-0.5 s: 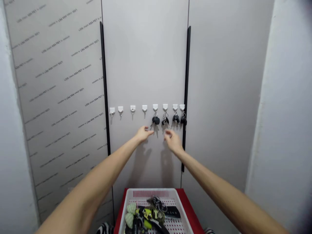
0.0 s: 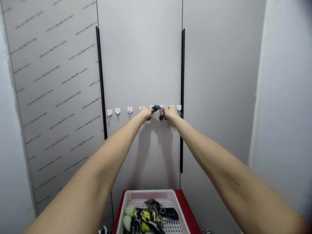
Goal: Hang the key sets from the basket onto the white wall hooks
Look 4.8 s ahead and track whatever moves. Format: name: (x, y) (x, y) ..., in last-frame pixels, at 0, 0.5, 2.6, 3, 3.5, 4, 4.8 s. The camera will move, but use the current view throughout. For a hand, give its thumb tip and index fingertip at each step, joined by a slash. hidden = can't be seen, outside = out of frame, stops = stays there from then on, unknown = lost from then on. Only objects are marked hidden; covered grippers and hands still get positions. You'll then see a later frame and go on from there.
keys with round black fobs: (156, 109) (153, 169) (150, 199) (150, 199) (150, 199) hidden hidden
small bunch of black-headed keys: (162, 115) (157, 182) (163, 203) (163, 203) (163, 203) hidden hidden
black-headed keys on a ring: (172, 120) (172, 120) (174, 116) (166, 127) hidden hidden hidden
keys with large black car fob: (179, 121) (179, 121) (182, 129) (184, 156) (166, 214) stops
left hand: (153, 111)/(154, 113) (149, 170)/(150, 177) (170, 109)/(171, 109) (159, 123)/(162, 121) (142, 196)/(144, 197) (135, 194)/(137, 189) (135, 186)/(136, 185)
right hand: (163, 109)/(161, 112) (159, 172)/(154, 173) (181, 123)/(179, 125) (177, 148)/(177, 151) (156, 186)/(158, 189) (145, 199)/(140, 194) (151, 180)/(151, 191)

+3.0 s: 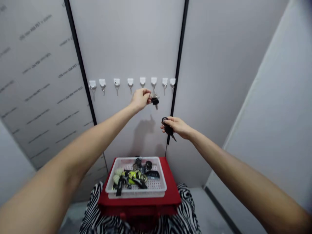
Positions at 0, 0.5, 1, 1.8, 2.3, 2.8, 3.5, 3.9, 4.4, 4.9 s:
key set with green charms and black strap: (127, 178) (127, 178) (127, 178) (127, 178) (127, 178) (127, 178) (124, 176) (123, 168) (118, 171) (118, 157)
keys with large black car fob: (169, 129) (148, 173) (148, 173) (148, 173) (148, 173) hidden hidden hidden hidden hidden
left hand: (148, 96)/(151, 95) (130, 161)/(132, 162) (124, 160)/(126, 156) (124, 154)/(125, 153) (109, 121)/(111, 139) (111, 131)/(114, 147) (111, 177)/(122, 175) (118, 162)/(122, 163) (124, 155)/(128, 154) (118, 143)/(123, 140)
right hand: (164, 122)/(163, 125) (142, 154)/(144, 156) (131, 163)/(128, 160) (138, 150)/(138, 158) (132, 122)/(129, 139) (129, 131)/(124, 147) (128, 178)/(126, 174) (133, 164)/(132, 167) (122, 149)/(123, 146) (115, 133)/(121, 130)

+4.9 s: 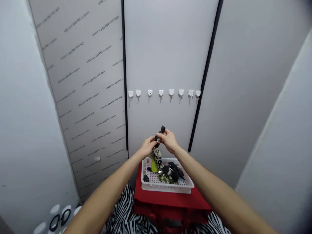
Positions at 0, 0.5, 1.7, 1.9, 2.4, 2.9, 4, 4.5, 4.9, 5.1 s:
key set with green charms and black strap: (156, 156) (138, 133) (137, 128) stops
black fob with brown and black strap: hidden hidden hidden hidden hidden (152, 145) (131, 122) (130, 124) stops
left hand: (156, 143)/(160, 142) (136, 119)/(137, 116) (152, 163)/(155, 160) (155, 175)/(159, 171) (155, 157)/(159, 157) (150, 140)/(152, 141) (126, 128)/(128, 125) (158, 167)/(159, 163) (159, 180)/(161, 173) (156, 175)/(161, 171)
right hand: (156, 135)/(159, 132) (132, 108)/(136, 106) (159, 162)/(158, 160) (165, 173)/(163, 169) (157, 161)/(154, 162) (144, 124)/(143, 129) (129, 112)/(129, 115) (165, 159)/(164, 157) (169, 171)/(165, 172) (168, 174)/(164, 173)

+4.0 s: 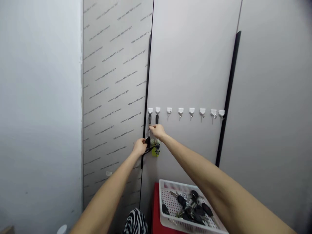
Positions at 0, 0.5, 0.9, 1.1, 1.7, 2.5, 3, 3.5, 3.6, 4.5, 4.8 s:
black-headed keys with silver clip: hidden hidden hidden (186, 202) (187, 198) (195, 179) (191, 182) (187, 181) (192, 175) (175, 128) (176, 131)
left hand: (146, 145)/(147, 141) (181, 197)/(182, 191) (183, 216)/(183, 205) (178, 207)/(183, 202) (176, 193)/(177, 189) (185, 186)/(181, 184) (178, 180)/(178, 187) (183, 168)/(181, 172) (183, 157)/(181, 161) (172, 137)/(171, 131) (182, 196)/(181, 188)
right hand: (150, 128)/(149, 132) (188, 187)/(186, 184) (195, 205)/(189, 204) (194, 209)/(187, 205) (186, 202)/(180, 198) (192, 169)/(191, 171) (191, 176)/(190, 177) (183, 179)/(179, 180) (181, 165)/(178, 167) unknown

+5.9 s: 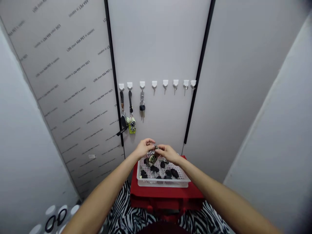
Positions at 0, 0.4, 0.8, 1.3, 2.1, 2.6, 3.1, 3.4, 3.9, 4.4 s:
bunch of brass keys on rings: (152, 157) (152, 148) (151, 143) (157, 143) (153, 100) (154, 103) stops
small bunch of black-headed keys: (163, 164) (163, 164) (163, 164) (163, 164) (163, 164) (163, 164) (164, 167) (165, 168) (166, 171) (160, 160)
left hand: (155, 147)/(155, 144) (156, 144)/(155, 143) (150, 138)/(151, 140) (157, 129)/(158, 131) (155, 108)/(155, 104) (158, 162)/(158, 157) (157, 175)/(158, 174) (156, 174)/(158, 170) (158, 175)/(159, 171) (162, 170)/(163, 167)
right hand: (156, 151)/(155, 152) (156, 139)/(155, 141) (161, 136)/(160, 136) (157, 134)/(157, 137) (156, 91)/(154, 93) (164, 157)/(160, 157) (165, 172)/(161, 171) (166, 171)/(163, 169) (166, 171)/(164, 168) (159, 155)/(160, 159)

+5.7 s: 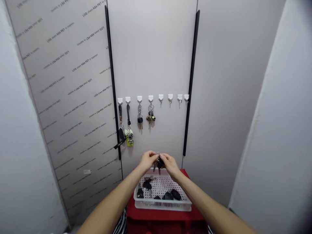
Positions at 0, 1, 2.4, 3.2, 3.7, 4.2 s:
small bunch of black-headed keys: (159, 162) (161, 144) (158, 138) (162, 105) (161, 112) (161, 112)
left hand: (158, 156)/(159, 157) (161, 147)/(161, 151) (156, 141)/(157, 135) (162, 115)/(164, 110) (160, 185)/(163, 177) (160, 187)/(160, 190)
right hand: (160, 155)/(157, 158) (161, 136)/(158, 139) (160, 130)/(158, 132) (162, 101)/(163, 102) (164, 173)/(161, 170) (165, 183)/(166, 186)

